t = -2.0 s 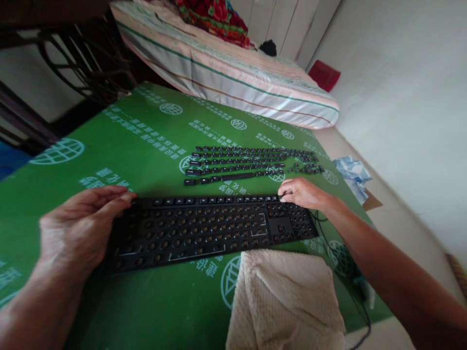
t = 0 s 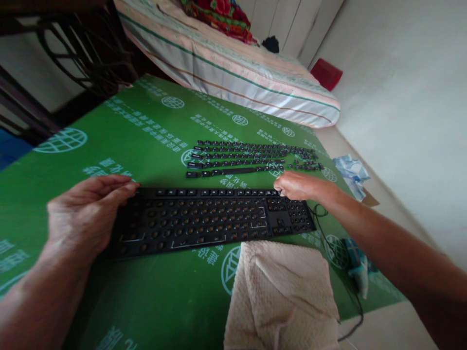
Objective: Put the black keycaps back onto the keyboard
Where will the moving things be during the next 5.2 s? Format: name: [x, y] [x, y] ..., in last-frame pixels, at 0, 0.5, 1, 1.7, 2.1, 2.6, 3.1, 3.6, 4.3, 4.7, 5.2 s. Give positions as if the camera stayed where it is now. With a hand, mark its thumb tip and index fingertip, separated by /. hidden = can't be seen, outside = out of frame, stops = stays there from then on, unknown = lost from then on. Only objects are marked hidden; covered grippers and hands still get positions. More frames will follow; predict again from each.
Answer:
right hand: [287, 193]/[288, 198] [283, 195]/[288, 195] [281, 195]/[279, 193] [281, 193]/[280, 197] [283, 194]/[284, 199] [285, 194]/[283, 198] [280, 194]/[281, 197] [280, 195]/[283, 197] [279, 196]/[283, 194] [280, 195]/[282, 191] [279, 193]/[277, 188]

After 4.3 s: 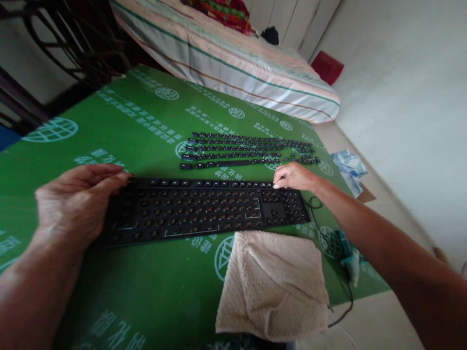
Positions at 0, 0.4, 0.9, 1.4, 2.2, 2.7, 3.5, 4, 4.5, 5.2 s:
small black keycap: [130, 176] [131, 175] [128, 175] [128, 174] [124, 177] [122, 177] [120, 176] [127, 180] [135, 181] [138, 186]
left hand: [136, 175]/[126, 167] [134, 174]/[125, 167] [130, 175]/[123, 167] [129, 176]/[121, 166] [124, 178]/[117, 169] [122, 180]/[114, 170] [121, 179]/[115, 172] [130, 182]/[124, 174] [132, 185]/[128, 176] [137, 189]/[135, 178]
right hand: [273, 188]/[278, 187] [275, 187]/[277, 184] [273, 186]/[272, 180] [271, 185]/[271, 181] [271, 196]/[272, 185] [270, 196]/[271, 185] [269, 196]/[271, 184] [272, 196]/[273, 187] [274, 197]/[275, 187] [280, 197]/[286, 184]

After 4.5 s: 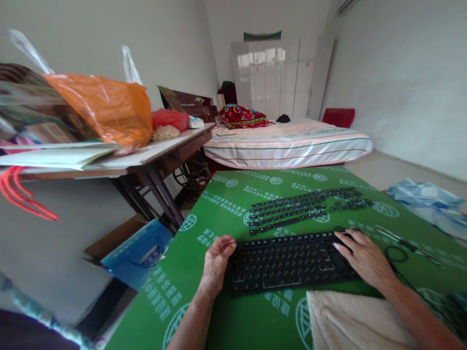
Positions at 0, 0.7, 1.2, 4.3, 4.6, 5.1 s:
small black keycap: [236, 242] [238, 245] [233, 250] [231, 232] [226, 249] [235, 257]
left hand: [236, 245]/[231, 239] [239, 247]/[235, 240] [233, 246]/[231, 245] [233, 234]/[232, 232] [228, 253]/[230, 248] [238, 264]/[240, 257]
right hand: [338, 245]/[336, 234] [345, 244]/[347, 229] [330, 250]/[325, 243] [242, 313]/[255, 324] [245, 317]/[256, 329] [248, 302]/[249, 311]

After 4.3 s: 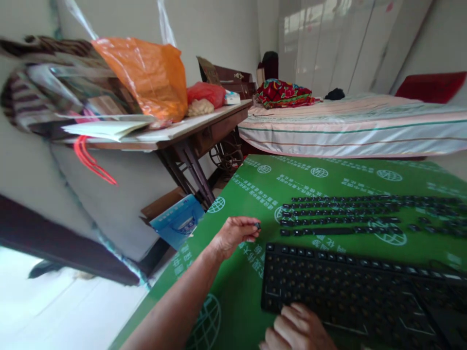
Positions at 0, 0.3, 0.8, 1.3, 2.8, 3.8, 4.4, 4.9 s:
small black keycap: [258, 226] [251, 246] [261, 261] [260, 265] [265, 267] stops
left hand: [261, 229]/[260, 225] [254, 254]/[256, 244] [265, 272]/[267, 261] [260, 276]/[265, 265] [262, 268]/[264, 263] [264, 276]/[267, 265] stops
right hand: [263, 333]/outside [267, 339]/outside [273, 325]/[272, 335] [266, 280]/[262, 268] [271, 281]/[267, 269] [275, 279]/[268, 267] stops

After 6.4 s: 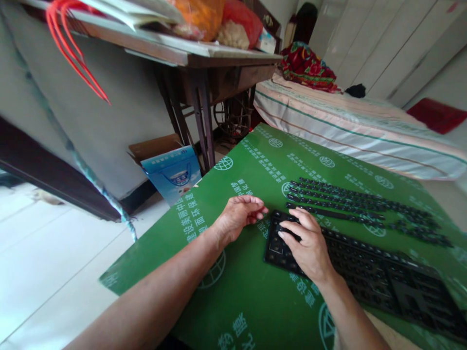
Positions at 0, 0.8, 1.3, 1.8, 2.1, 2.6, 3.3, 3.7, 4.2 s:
left hand: [266, 205]/[262, 206] [271, 218]/[271, 217] [275, 222]/[275, 224] stops

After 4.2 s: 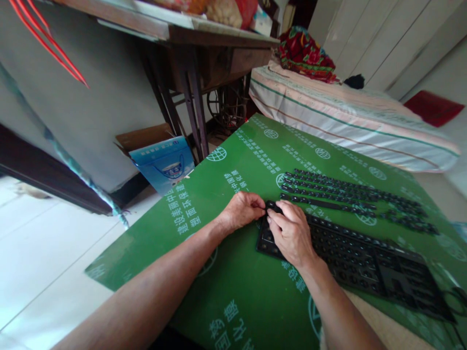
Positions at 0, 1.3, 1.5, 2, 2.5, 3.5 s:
small black keycap: [266, 210] [268, 210] [267, 209] [267, 211] [274, 204] [272, 206]
right hand: [272, 217]/[266, 211] [272, 215]/[268, 209] [271, 214]/[269, 210] [274, 216]/[268, 213] [277, 206]/[278, 212] unknown

